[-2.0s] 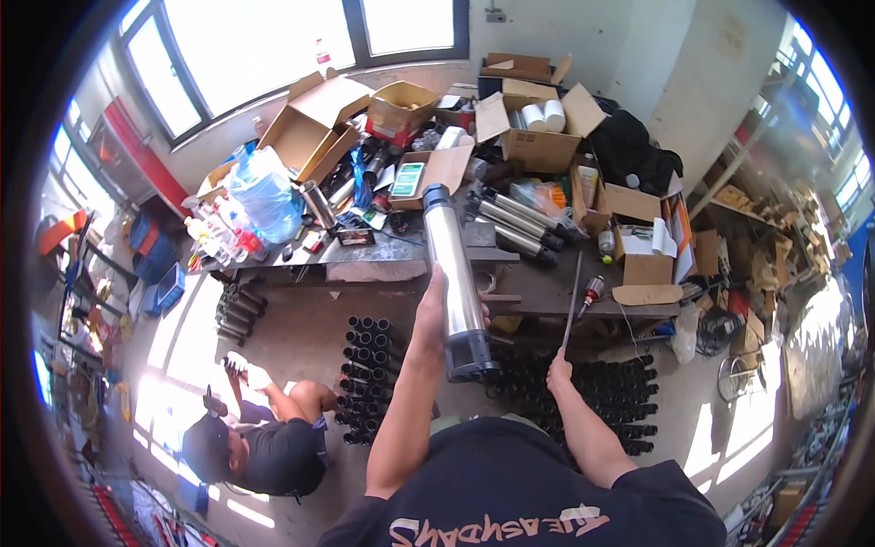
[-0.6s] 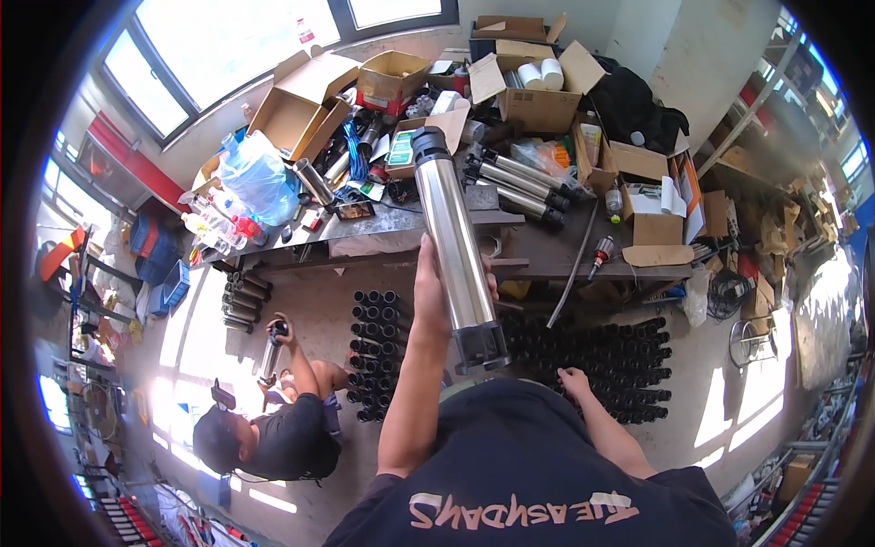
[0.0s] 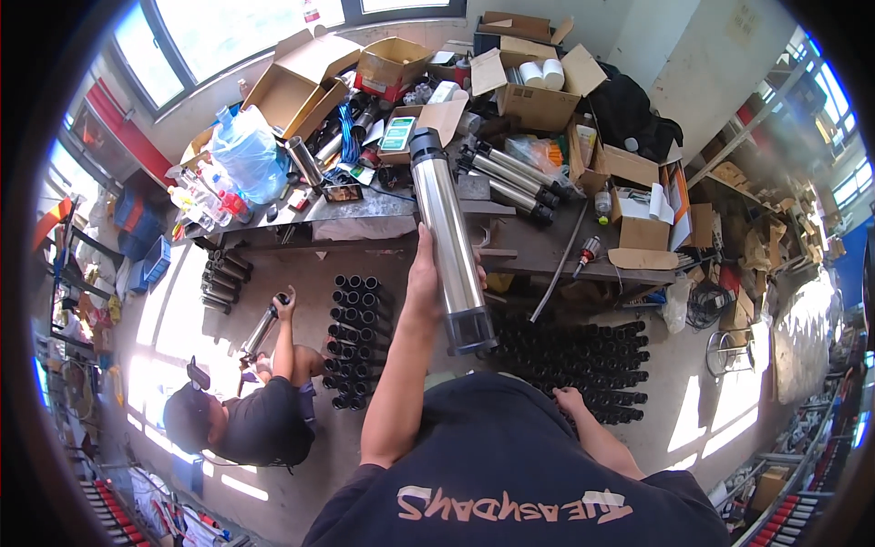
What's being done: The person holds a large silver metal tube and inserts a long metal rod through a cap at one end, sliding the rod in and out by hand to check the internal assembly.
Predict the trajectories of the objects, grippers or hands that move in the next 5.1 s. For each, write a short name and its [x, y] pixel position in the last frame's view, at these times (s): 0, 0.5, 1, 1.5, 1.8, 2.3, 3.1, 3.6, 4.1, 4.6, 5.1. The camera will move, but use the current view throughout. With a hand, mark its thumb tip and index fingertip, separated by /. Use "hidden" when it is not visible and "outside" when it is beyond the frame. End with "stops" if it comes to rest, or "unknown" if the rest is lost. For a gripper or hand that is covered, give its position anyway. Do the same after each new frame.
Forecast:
silver tube with black end caps: [447, 238] [438, 226] [440, 239] [439, 234] [428, 248] [445, 258] [503, 295] [462, 377] [484, 362] [494, 353] hidden
silver tube with black end caps: hidden hidden hidden hidden hidden hidden hidden [365, 391] [368, 401] [404, 382] [378, 274]
left hand: [418, 227]/[466, 237] [391, 227]/[422, 212] [411, 230]/[461, 236] [409, 231]/[463, 236] [406, 267]/[441, 234] [408, 236]/[464, 243] [496, 346]/[499, 312] [415, 412]/[401, 405] [370, 415]/[355, 419] [394, 401]/[392, 412] [394, 301]/[373, 257]
right hand: [553, 388]/[555, 395] [536, 378]/[539, 383] [544, 385]/[546, 390] [540, 382]/[541, 388] [536, 368]/[535, 373] [545, 377]/[547, 383] [550, 269]/[552, 244] [468, 383]/[482, 368] [493, 367]/[508, 361] [502, 366]/[521, 361] [543, 287]/[528, 296]

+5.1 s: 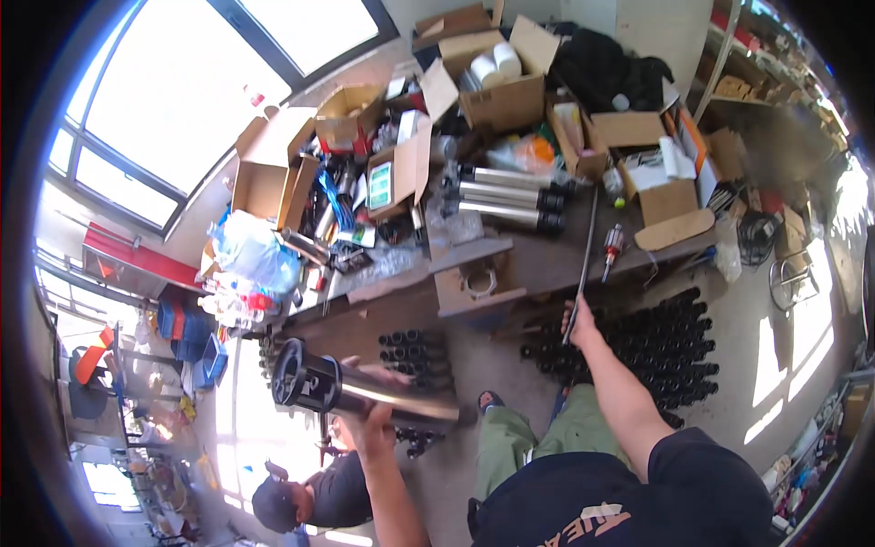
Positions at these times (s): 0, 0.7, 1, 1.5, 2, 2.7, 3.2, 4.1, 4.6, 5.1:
long metal rod: [585, 267] [588, 324] [573, 305] [572, 291] [275, 348] [432, 292] [431, 249] [429, 193] [499, 239] [394, 314]
silver tube with black end caps: [369, 392] [447, 225] [449, 244] [452, 248] [456, 249] [469, 246] [450, 259] [461, 233] [441, 246] [437, 247]
left hand: [398, 403]/[370, 364] [458, 184]/[435, 180] [475, 257]/[471, 222] [484, 244]/[474, 210] [485, 217]/[451, 201] [492, 197]/[460, 196] [478, 216]/[438, 203] [393, 282]/[388, 281] [349, 203]/[343, 209] [383, 138]/[386, 138]
right hand: [581, 295]/[568, 309] [624, 405]/[630, 420] [628, 395]/[633, 405] [664, 378]/[673, 383] [415, 411]/[393, 415] [609, 412]/[599, 369] [308, 296]/[299, 295] [510, 91]/[504, 85] [578, 265]/[616, 256] [420, 403]/[437, 428]

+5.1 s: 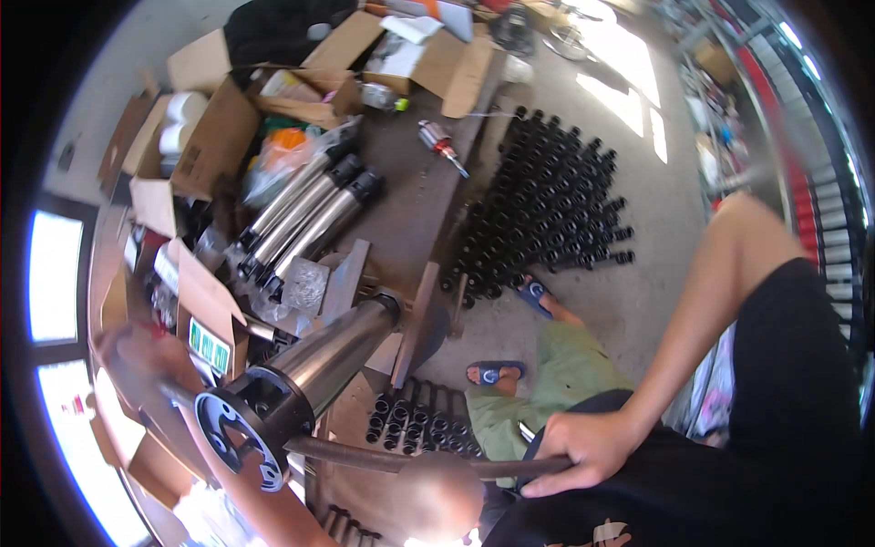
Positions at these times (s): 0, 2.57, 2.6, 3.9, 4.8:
long metal rod: [376, 462] [467, 124] [459, 133] [455, 192] [455, 192]
silver tube with black end caps: [317, 372] [365, 349] [426, 382] [466, 413] [445, 464]
left hand: [122, 335]/[129, 327] [308, 368]/[329, 321] [349, 389]/[363, 329] [427, 465]/[451, 376] [407, 506]/[410, 447]
right hand: [531, 493]/[562, 477] [515, 56]/[513, 51] [547, 80]/[546, 76] [530, 230]/[536, 236] [550, 236]/[557, 242]

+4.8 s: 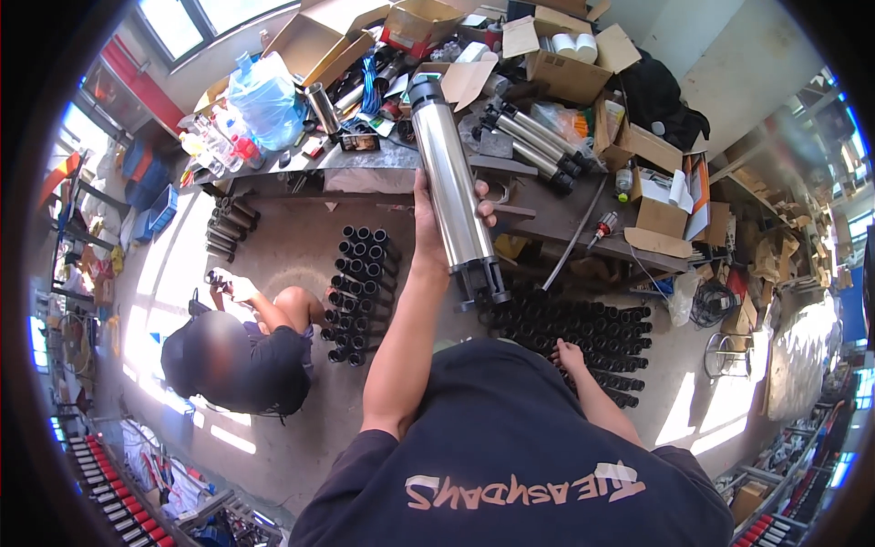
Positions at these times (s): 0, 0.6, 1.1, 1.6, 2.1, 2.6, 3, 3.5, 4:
long metal rod: [576, 235] [576, 235] [576, 235] [576, 235] [576, 235] [576, 235] [575, 229] [605, 232] [586, 243]
silver tube with black end caps: [451, 189] [432, 199] [419, 198] [476, 317] [464, 347] [481, 325] hidden hidden hidden
silver tube with black end caps: hidden hidden hidden [349, 328] [360, 357] [369, 362] [355, 367] [469, 127] [506, 125]
left hand: [418, 168]/[470, 163] [393, 172]/[452, 172] [383, 186]/[447, 190] [476, 353]/[472, 322] [365, 370]/[348, 366] [370, 371]/[365, 381] [368, 430]/[361, 398] [479, 112]/[466, 99] [514, 133]/[517, 111]
right hand: [557, 338]/[553, 348] [549, 340]/[548, 349] [547, 333]/[547, 342] [494, 316]/[489, 278] [471, 350]/[488, 348] [488, 334]/[502, 339] [567, 273]/[547, 275] [580, 298]/[576, 316] [574, 354]/[573, 370]

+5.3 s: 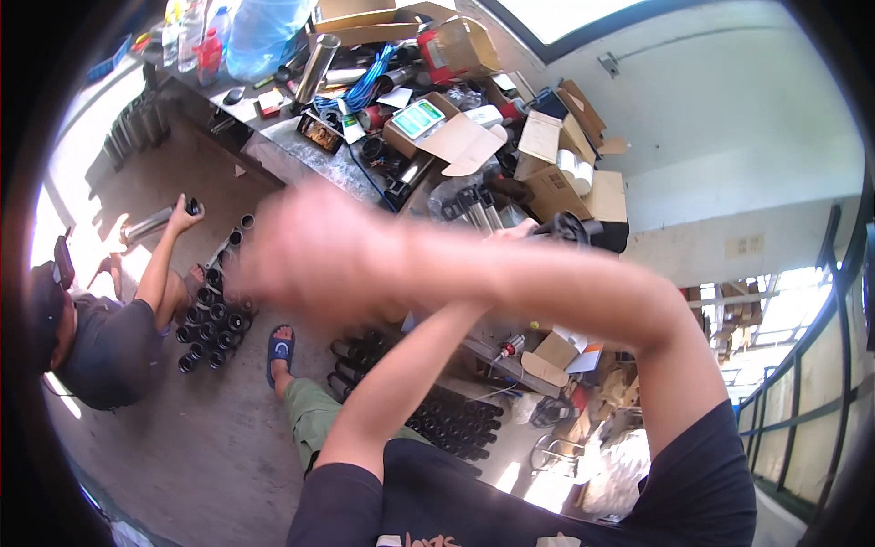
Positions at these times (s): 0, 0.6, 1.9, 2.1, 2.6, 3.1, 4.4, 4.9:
long metal rod: hidden [568, 209] [605, 301] [611, 322] [586, 349] [671, 430] [515, 374] [521, 376]
silver tube with black end caps: [533, 246] [490, 253] [543, 282] [539, 284] [505, 270] [426, 230] [538, 378] [483, 361]
left hand: [547, 275]/[534, 231] [596, 333]/[586, 347] [491, 181]/[497, 179] [495, 172]/[484, 168] [488, 147]/[517, 132] [440, 269]/[453, 222] [509, 359]/[540, 376] [460, 332]/[478, 356]
right hand: [307, 275]/[278, 261] [543, 112]/[541, 109] [605, 332]/[591, 343] [610, 347]/[595, 357] [574, 369]/[554, 385] [598, 407]/[580, 419] [449, 371]/[436, 372] [446, 372]/[438, 373]

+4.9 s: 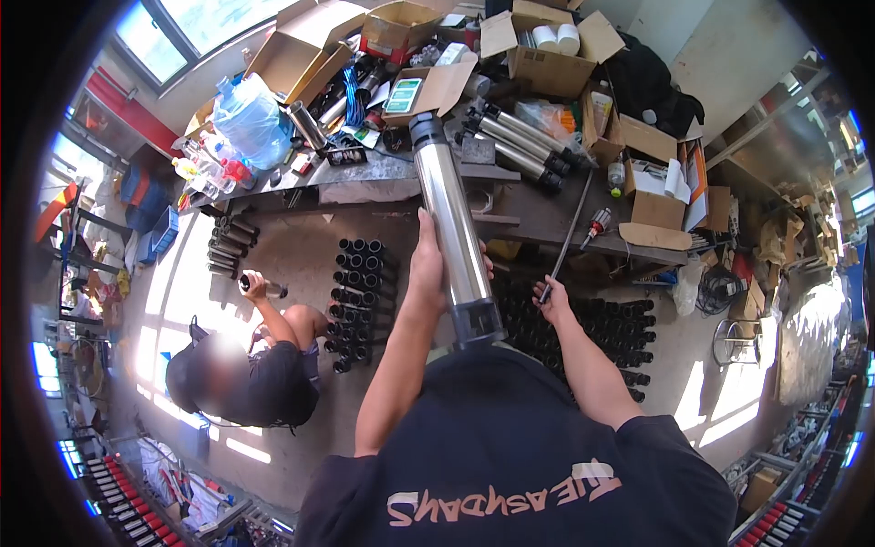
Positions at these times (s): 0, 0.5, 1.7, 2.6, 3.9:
silver tube with black end caps: [453, 226] [444, 209] [440, 208] [445, 223] [464, 201]
left hand: [418, 212]/[470, 227] [408, 204]/[466, 206] [412, 210]/[468, 210] [413, 203]/[464, 207] [436, 195]/[488, 195]
right hand: [547, 274]/[542, 280] [554, 308]/[554, 308] [531, 323]/[531, 320] [547, 316]/[560, 317] [540, 287]/[548, 288]

